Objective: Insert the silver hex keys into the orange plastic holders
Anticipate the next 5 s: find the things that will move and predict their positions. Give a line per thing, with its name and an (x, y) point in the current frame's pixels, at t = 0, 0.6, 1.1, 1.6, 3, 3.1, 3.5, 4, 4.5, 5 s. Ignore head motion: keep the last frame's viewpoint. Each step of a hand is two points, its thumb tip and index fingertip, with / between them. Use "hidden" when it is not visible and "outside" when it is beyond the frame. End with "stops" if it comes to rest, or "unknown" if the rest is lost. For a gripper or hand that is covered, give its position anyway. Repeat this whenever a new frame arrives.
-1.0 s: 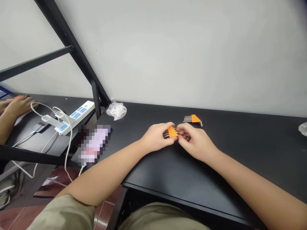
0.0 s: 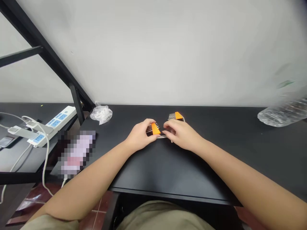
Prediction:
medium silver hex key: hidden (163, 133) (163, 135) (162, 139) stops
medium silver hex key: hidden hidden (162, 130) (166, 129) hidden hidden (163, 138) stops
small silver hex key: hidden hidden hidden hidden (162, 127) (162, 127) (166, 132) hidden hidden hidden
left hand: (158, 136)/(156, 125) (154, 135)/(154, 124) (161, 140)/(161, 128) (155, 134)/(155, 123) (161, 137)/(162, 129) (159, 137)/(161, 127) (157, 136)/(157, 124) (161, 138)/(161, 125) (163, 140)/(164, 129) (163, 140)/(165, 129)
right hand: (166, 133)/(166, 133) (171, 131)/(172, 132) (165, 133)/(163, 132) (174, 130)/(172, 131) (164, 132)/(163, 129) (166, 132)/(165, 128) (170, 135)/(173, 136) (163, 137)/(161, 134) (164, 131)/(162, 130) (164, 130)/(162, 129)

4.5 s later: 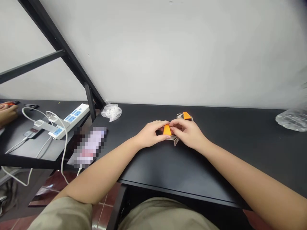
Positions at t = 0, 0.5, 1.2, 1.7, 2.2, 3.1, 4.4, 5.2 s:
orange hex key holder: (167, 130) (167, 130) (166, 130) (161, 128) (166, 129) (160, 125) (159, 123) (159, 121)
large silver hex key: (170, 140) (170, 140) (170, 140) (170, 140) (170, 140) (170, 140) (169, 135) (170, 122)
thin silver hex key: (170, 127) (170, 126) (169, 127) (173, 131) (172, 132) (171, 135) hidden hidden
left hand: (171, 137)/(172, 127) (171, 137)/(173, 127) (170, 137)/(171, 126) (164, 134)/(165, 122) (169, 136)/(170, 124) (163, 131)/(163, 120) (161, 129)/(162, 118) (163, 128)/(162, 114)
right hand: (172, 129)/(170, 128) (172, 128)/(170, 127) (172, 128)/(169, 127) (182, 131)/(178, 131) (175, 130)/(172, 130) (179, 132)/(176, 134) (178, 134)/(177, 136) (183, 124)/(175, 125)

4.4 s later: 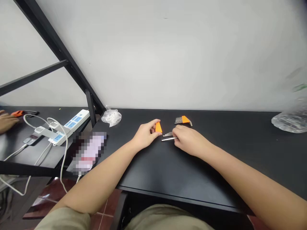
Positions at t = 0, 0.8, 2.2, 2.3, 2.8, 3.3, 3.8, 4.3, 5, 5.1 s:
orange hex key holder: (158, 128) (158, 125) (159, 130) (159, 129) (159, 130) (160, 130) (160, 132) (162, 134) (161, 130) (161, 131)
large silver hex key: (168, 139) (168, 127) (160, 134) (160, 134) (160, 134) (160, 135) (160, 136) (162, 138) (161, 135) (161, 135)
left hand: (161, 134)/(162, 123) (163, 133)/(161, 119) (161, 136)/(163, 124) (161, 136)/(164, 125) (162, 136)/(164, 125) (162, 137)/(164, 125) (163, 139)/(165, 128) (166, 141)/(168, 132) (164, 137)/(166, 126) (164, 138)/(166, 126)
right hand: (178, 138)/(177, 141) (182, 128)/(174, 129) (177, 137)/(175, 138) (178, 136)/(176, 137) (179, 136)/(179, 138) (178, 131)/(176, 134) (179, 131)/(176, 134) (170, 137)/(165, 137) (177, 134)/(176, 133) (178, 134)/(176, 133)

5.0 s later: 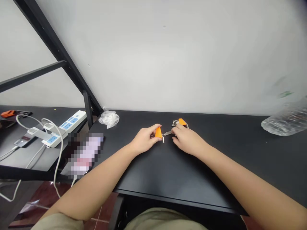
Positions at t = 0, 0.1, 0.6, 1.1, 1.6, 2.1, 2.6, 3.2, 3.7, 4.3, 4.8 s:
large silver hex key: (159, 137) (159, 138) (159, 137) (160, 140) (162, 141) stops
left hand: (162, 140)/(163, 128) (162, 140)/(163, 129) (162, 140)/(163, 129) (163, 142)/(164, 131) (164, 143)/(166, 131) (163, 143)/(165, 131) (165, 144)/(167, 135) (164, 144)/(164, 131) stops
right hand: (175, 137)/(173, 136) (175, 137)/(173, 136) (179, 140)/(179, 142) (174, 134)/(170, 136) (174, 135)/(169, 133) (175, 138)/(176, 140) (171, 138)/(166, 139) (175, 134)/(173, 135) (178, 136)/(178, 139) (173, 136)/(171, 138) (175, 134)/(171, 137)

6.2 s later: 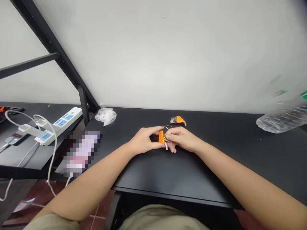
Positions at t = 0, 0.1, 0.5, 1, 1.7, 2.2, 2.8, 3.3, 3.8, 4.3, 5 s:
tiny silver hex key: (169, 125) (169, 125) (169, 125) (169, 125) (169, 125) (169, 125) (166, 126) (169, 136) (170, 134) (166, 131) (168, 131)
left hand: (164, 146)/(166, 129) (165, 147)/(167, 131) (161, 142)/(163, 131) (160, 141)/(161, 126) (160, 140)/(161, 129) (160, 141)/(162, 130) (162, 144)/(164, 132) stops
right hand: (167, 136)/(168, 143) (167, 137)/(168, 144) (163, 143)/(165, 144) (168, 130)/(172, 134) (172, 135)/(172, 137) (172, 132)/(166, 134) (171, 127)/(167, 125) (174, 135)/(174, 135) (172, 138)/(175, 138) (175, 134)/(174, 137) (177, 133)/(175, 136)

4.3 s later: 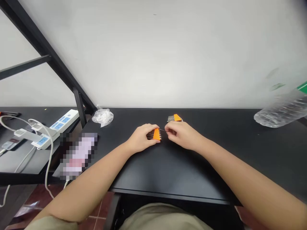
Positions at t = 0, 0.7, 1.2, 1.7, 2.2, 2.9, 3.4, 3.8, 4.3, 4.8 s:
orange hex key holder: (156, 135) (157, 134) (158, 136) (158, 138) (150, 127) (145, 118) stops
orange hex key holder: (177, 118) (177, 118) (177, 118) (177, 117) (169, 128) (158, 136) (153, 132) (156, 131) (155, 129) (154, 129)
large silver hex key: hidden hidden hidden hidden hidden (164, 140) (169, 137) stops
left hand: (160, 142)/(160, 130) (160, 143)/(162, 130) (160, 144)/(162, 131) (161, 146)/(164, 132) (152, 132)/(154, 119) (160, 143)/(158, 136) (156, 139)/(154, 129) (159, 137)/(159, 126) (158, 135)/(158, 126) (156, 135)/(157, 125)
right hand: (171, 133)/(171, 136) (173, 132)/(171, 135) (171, 131)/(169, 136) (174, 119)/(174, 121) (173, 132)/(169, 127) (162, 141)/(164, 141) (173, 136)/(176, 136) (162, 136)/(162, 136) (171, 129)/(168, 129) (175, 138)/(173, 139)

